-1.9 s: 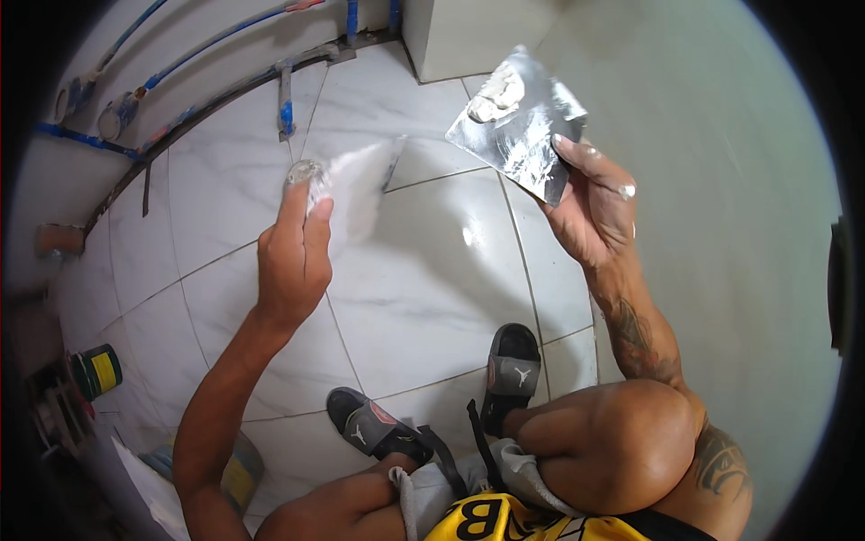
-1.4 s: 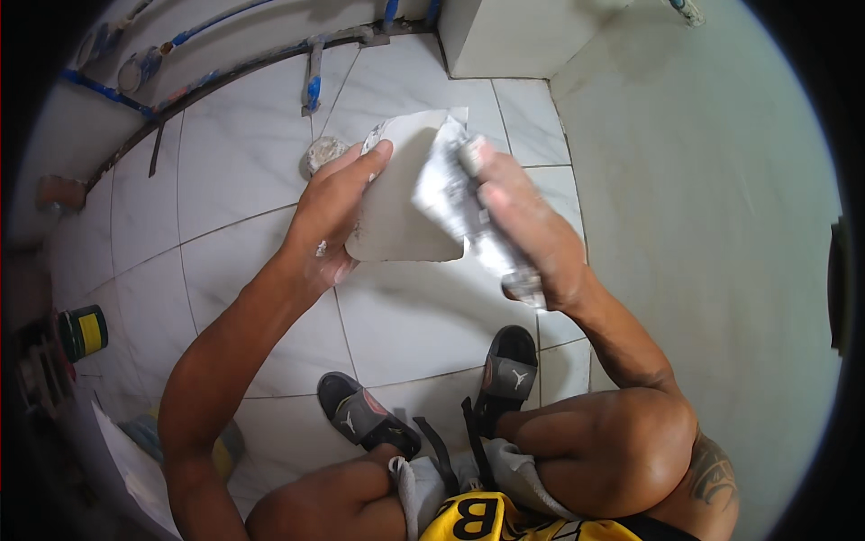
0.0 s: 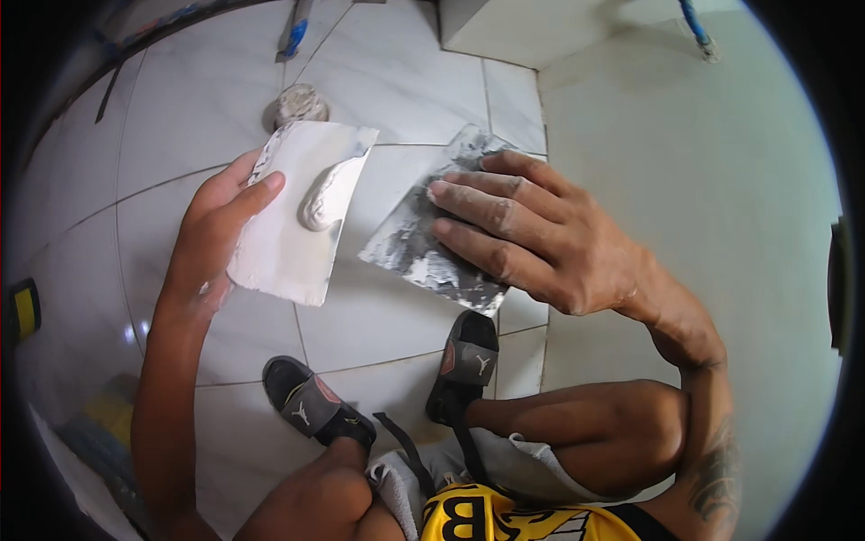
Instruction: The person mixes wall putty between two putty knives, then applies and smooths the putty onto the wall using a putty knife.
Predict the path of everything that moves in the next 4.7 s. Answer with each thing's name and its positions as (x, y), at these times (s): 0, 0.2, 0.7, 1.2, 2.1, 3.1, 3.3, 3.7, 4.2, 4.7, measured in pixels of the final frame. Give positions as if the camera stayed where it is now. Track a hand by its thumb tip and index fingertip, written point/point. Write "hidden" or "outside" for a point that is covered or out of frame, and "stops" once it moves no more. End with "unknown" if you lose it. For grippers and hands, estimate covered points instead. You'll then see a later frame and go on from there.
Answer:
white putty-coated putty knife: (300, 212) (304, 218) (306, 226) (312, 225) (310, 279) (307, 281) (306, 282) (305, 288) (303, 291) (306, 282)
dark metal putty knife: (449, 223) (448, 219) (390, 224) (399, 220) (600, 69) (606, 65) (608, 65) (615, 84) (605, 62) (626, 80)
left hand: (280, 174)/(292, 151) (279, 176)/(289, 160) (294, 187)/(300, 164) (292, 190)/(300, 170) (293, 253)/(301, 235) (291, 257)/(301, 242) (289, 258)/(298, 242) (286, 263)/(296, 245) (285, 265)/(295, 251) (290, 256)/(301, 240)
right hand: (497, 259)/(453, 223) (493, 248)/(449, 215) (440, 251)/(387, 226) (447, 235)/(409, 223) (593, 88)/(585, 74) (597, 83)/(600, 76) (597, 85)/(599, 78) (606, 106)/(607, 93) (595, 78)/(594, 73) (618, 96)/(619, 91)

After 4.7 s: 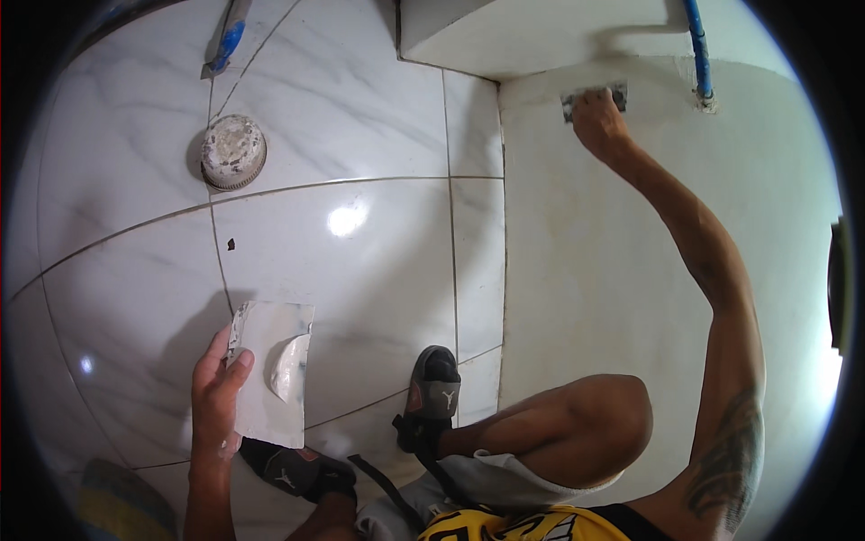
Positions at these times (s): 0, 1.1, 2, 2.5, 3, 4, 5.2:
white putty-coated putty knife: (270, 373) (287, 373) (281, 378) (267, 390) (276, 387) (275, 389) (295, 334)
dark metal putty knife: (595, 101) (562, 100) (589, 78) (590, 90) (611, 95) (573, 93) (352, 327)
left hand: (248, 354)/(250, 319) (265, 350)/(266, 318) (259, 355)/(261, 322) (242, 373)/(242, 337) (252, 366)/(256, 332) (250, 368)/(249, 335) (263, 303)/(265, 274)
right hand: (583, 118)/(584, 112) (546, 119)/(549, 111) (577, 95)/(578, 87) (575, 103)/(576, 93) (599, 109)/(601, 102) (560, 108)/(563, 101) (420, 317)/(345, 327)

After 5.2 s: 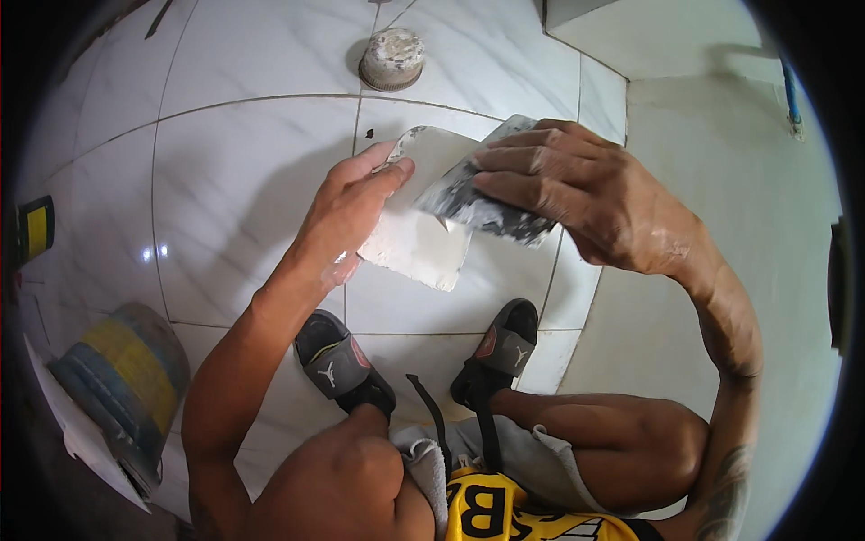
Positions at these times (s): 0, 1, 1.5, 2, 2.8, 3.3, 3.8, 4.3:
white putty-coated putty knife: (419, 210) (412, 275) (395, 294) (406, 279) (406, 297) (409, 293) (405, 300) (413, 295)
dark metal putty knife: (497, 183) (662, 109) (659, 95) (662, 99) (677, 93) (674, 134) (653, 92) (659, 116)
left hand: (406, 161)/(405, 153) (397, 237)/(404, 220) (376, 259)/(379, 246) (388, 243)/(392, 232) (388, 261)/(391, 248) (392, 253)/(395, 240) (384, 266)/(392, 253) (392, 260)/(400, 245)
right hand: (556, 201)/(498, 170) (647, 122)/(647, 111) (646, 104)/(650, 93) (650, 116)/(651, 106) (662, 104)/(664, 95) (657, 146)/(660, 140) (640, 104)/(642, 95) (644, 130)/(647, 123)

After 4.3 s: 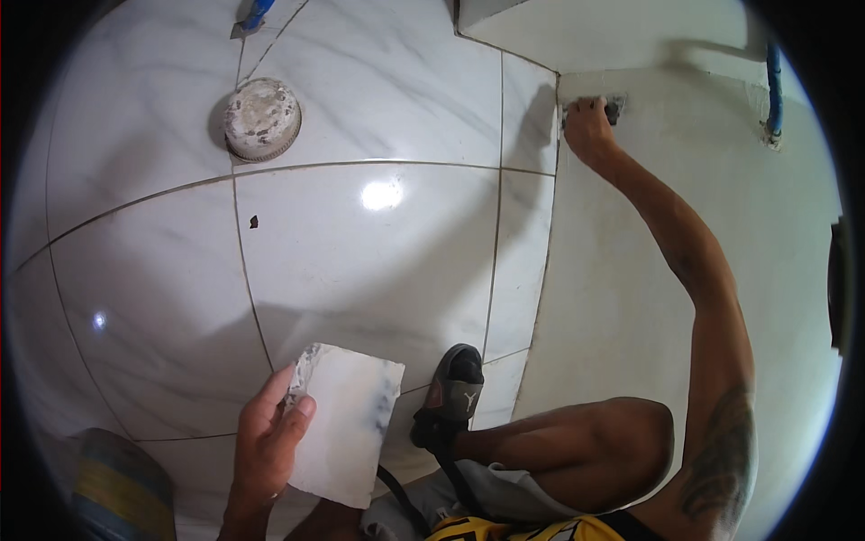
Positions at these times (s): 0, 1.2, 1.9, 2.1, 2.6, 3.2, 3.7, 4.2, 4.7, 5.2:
white putty-coated putty knife: (342, 423) (347, 431) (345, 429) (351, 430) (349, 433) (354, 436) (355, 436) (352, 435) (349, 440) (344, 442)
dark metal putty knife: (593, 112) (590, 85) (604, 107) (610, 85) (609, 128) (649, 121) (596, 88) (597, 122) (614, 87) (610, 134)
left hand: (310, 400)/(315, 363) (317, 409)/(323, 374) (316, 405)/(323, 368) (319, 406)/(324, 368) (318, 410)/(322, 372) (324, 414)/(328, 375) (322, 416)/(326, 376) (319, 413)/(325, 376) (317, 418)/(322, 379) (310, 421)/(314, 382)
right hand: (576, 130)/(579, 121) (573, 98)/(573, 86) (584, 120)/(584, 110) (591, 98)/(592, 90) (596, 141)/(595, 130) (634, 133)/(633, 121) (581, 102)/(581, 92) (581, 137)/(585, 131) (596, 98)/(596, 89) (592, 145)/(594, 134)

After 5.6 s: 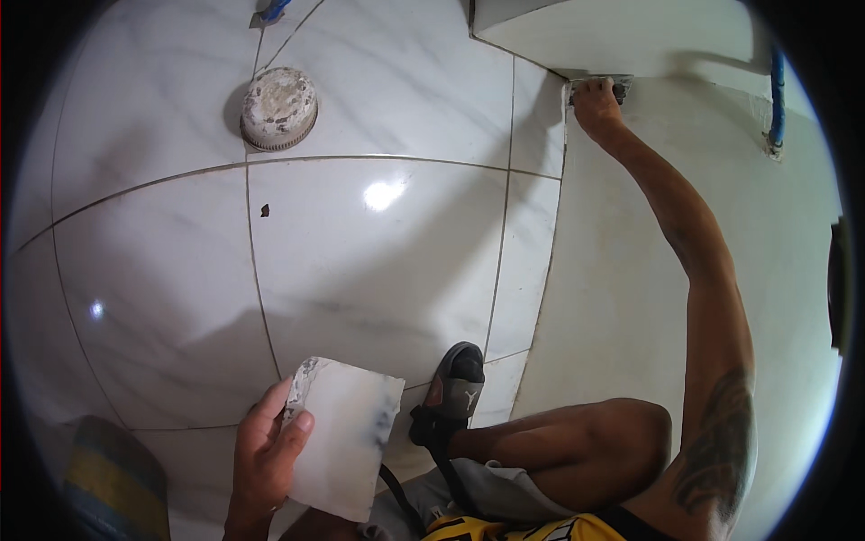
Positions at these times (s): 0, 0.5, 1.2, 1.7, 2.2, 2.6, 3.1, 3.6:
white putty-coated putty knife: (339, 437) (351, 434) (357, 444) (351, 446) (361, 451) (367, 455) (355, 446) (366, 446)
dark metal putty knife: (599, 92) (595, 108) (596, 175) (610, 85) (617, 127) (623, 183) (598, 88) (601, 122)
left hand: (308, 414)/(313, 376) (315, 412)/(320, 372) (324, 423)/(325, 379) (315, 426)/(319, 383) (325, 432)/(330, 384) (330, 437)/(333, 388) (318, 427)/(320, 384) (328, 428)/(330, 382)
right hand: (579, 104)/(583, 97) (577, 120)/(581, 111) (584, 194)/(587, 178) (593, 97)/(595, 92) (598, 139)/(602, 130) (606, 201)/(608, 183) (581, 102)/(583, 96) (583, 137)/(586, 130)

